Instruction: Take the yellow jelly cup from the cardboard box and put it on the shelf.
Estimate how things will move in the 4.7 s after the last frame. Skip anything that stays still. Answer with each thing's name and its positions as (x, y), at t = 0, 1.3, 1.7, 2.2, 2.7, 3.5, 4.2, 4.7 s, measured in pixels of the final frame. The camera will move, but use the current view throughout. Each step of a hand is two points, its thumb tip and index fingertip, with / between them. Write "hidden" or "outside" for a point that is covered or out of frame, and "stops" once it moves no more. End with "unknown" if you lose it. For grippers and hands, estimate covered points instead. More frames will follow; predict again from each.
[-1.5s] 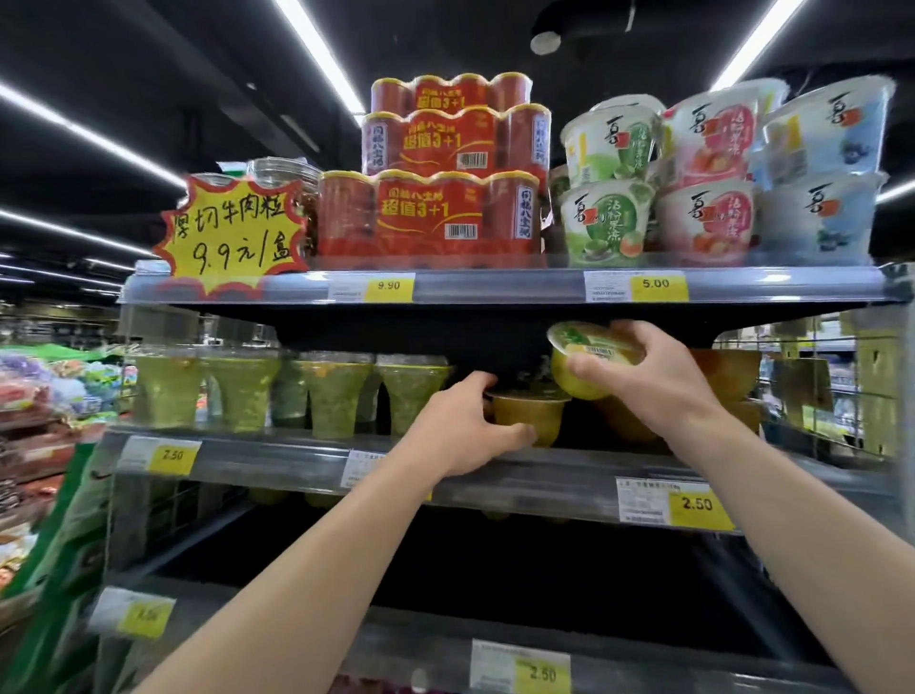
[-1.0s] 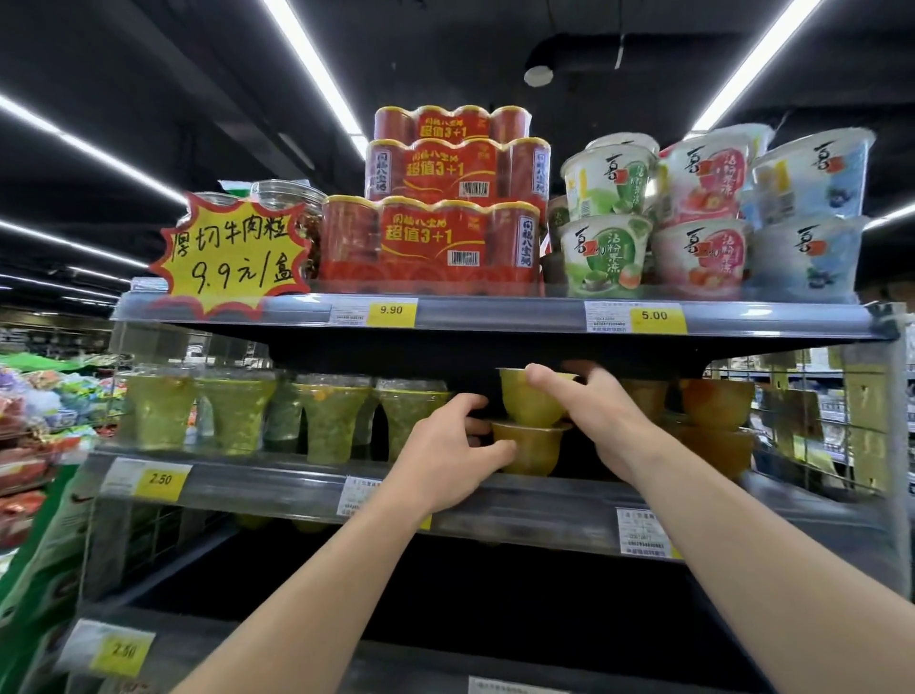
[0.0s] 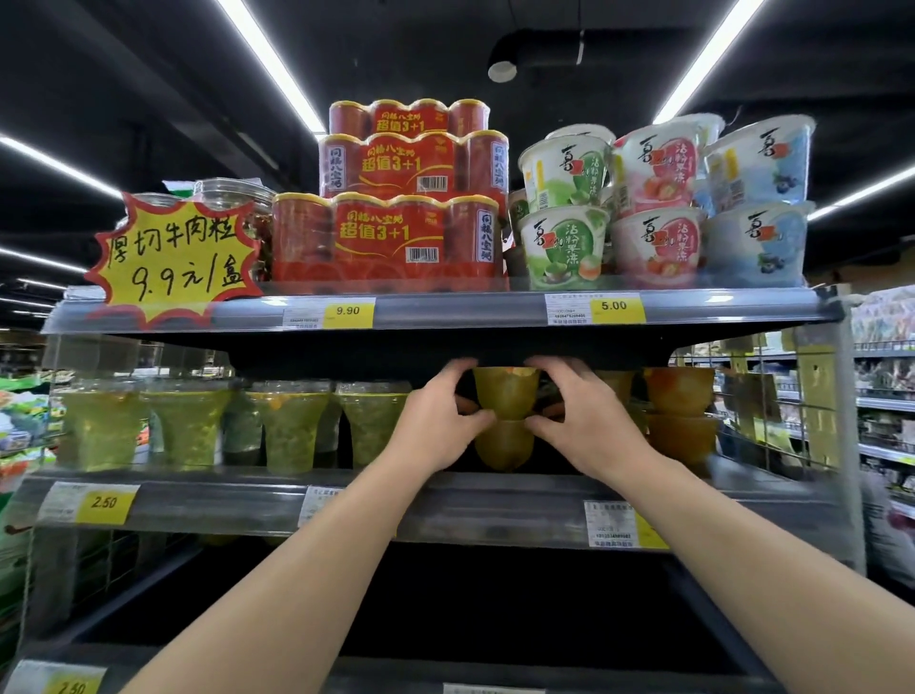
yellow jelly cup: (506, 391) (530, 389) stops
yellow jelly cup: (505, 444) (528, 437) stops
left hand: (494, 411)/(477, 358) (501, 419)/(477, 374) (465, 666)/(456, 589) outside unknown
right hand: (525, 415)/(525, 357) (558, 442)/(567, 395) outside/(549, 608) outside unknown

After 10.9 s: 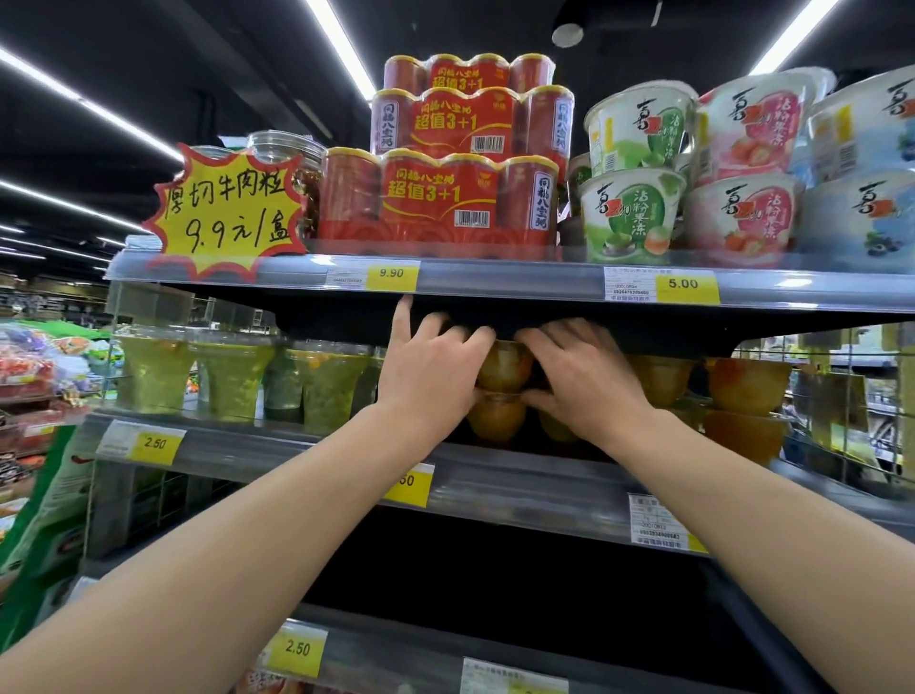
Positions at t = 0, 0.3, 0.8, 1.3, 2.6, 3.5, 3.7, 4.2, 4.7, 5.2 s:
left hand: (479, 380)/(487, 330) (467, 380)/(487, 321) (469, 382)/(479, 326) (487, 468)/(481, 403) outside outside outside unknown
right hand: (526, 401)/(524, 339) (517, 394)/(518, 337) (516, 394)/(518, 322) (539, 480)/(551, 421) unknown

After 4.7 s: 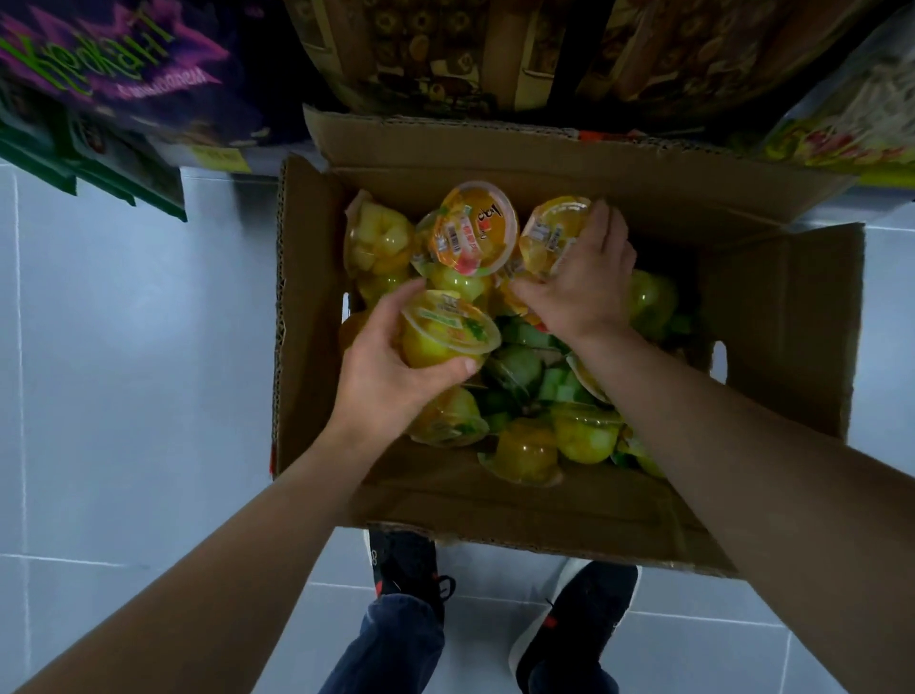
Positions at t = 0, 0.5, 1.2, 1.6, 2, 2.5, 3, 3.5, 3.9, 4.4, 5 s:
yellow jelly cup with green label: (446, 332) (401, 374) hidden hidden hidden hidden hidden hidden hidden hidden hidden
orange jelly cup with yellow lid: (555, 238) (603, 316) hidden hidden hidden hidden hidden hidden hidden hidden hidden
left hand: (471, 369)/(426, 285) (438, 426)/(371, 316) unknown
right hand: (514, 280)/(600, 201) (557, 372)/(639, 261) unknown

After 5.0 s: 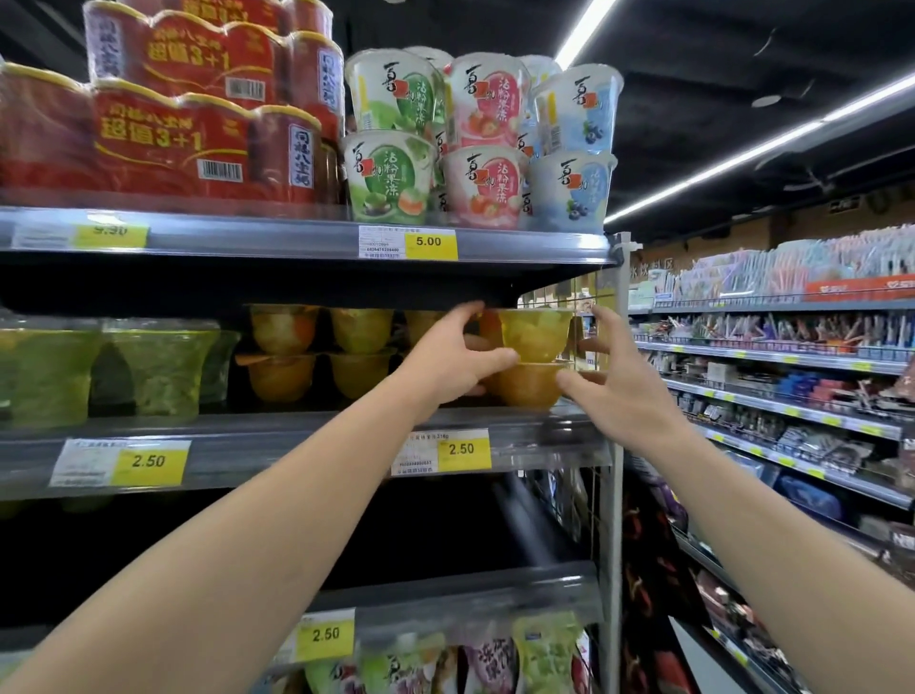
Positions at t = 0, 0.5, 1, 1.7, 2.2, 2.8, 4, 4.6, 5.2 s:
left hand: (516, 356)/(485, 305) outside/(340, 661) outside outside outside outside outside unknown
right hand: (556, 371)/(587, 303) outside/(440, 653) outside outside outside outside outside unknown

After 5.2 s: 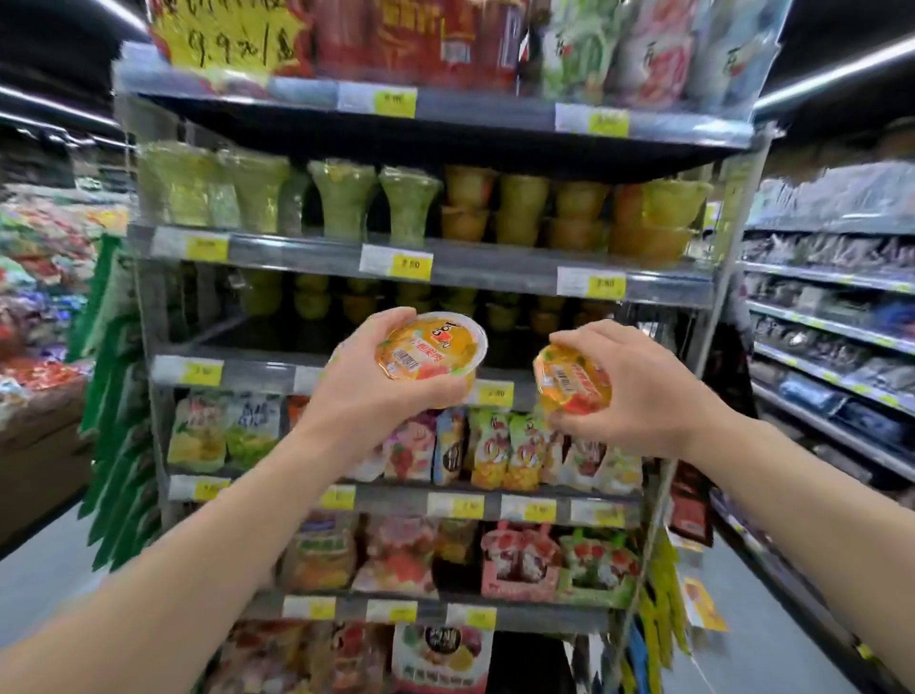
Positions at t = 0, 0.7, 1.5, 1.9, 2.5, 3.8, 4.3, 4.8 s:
orange jelly cup with pink label: (432, 351) (494, 198) (549, 183) (554, 189) (554, 186) (612, 185) hidden hidden
orange jelly cup with pink label: (570, 381) (563, 205) (548, 228) (551, 227) (548, 227) (605, 227) hidden hidden
left hand: (465, 386)/(423, 306) (520, 185)/(479, 167) (578, 158)/(531, 159) (584, 160)/(547, 173) (548, 184)/(538, 148) (579, 228)/(559, 179) (446, 539)/(437, 499) outside
right hand: (546, 423)/(548, 335) (541, 215)/(561, 181) (555, 220)/(578, 165) (560, 217)/(591, 150) (559, 215)/(579, 154) (609, 260)/(633, 208) (479, 551)/(491, 497) outside

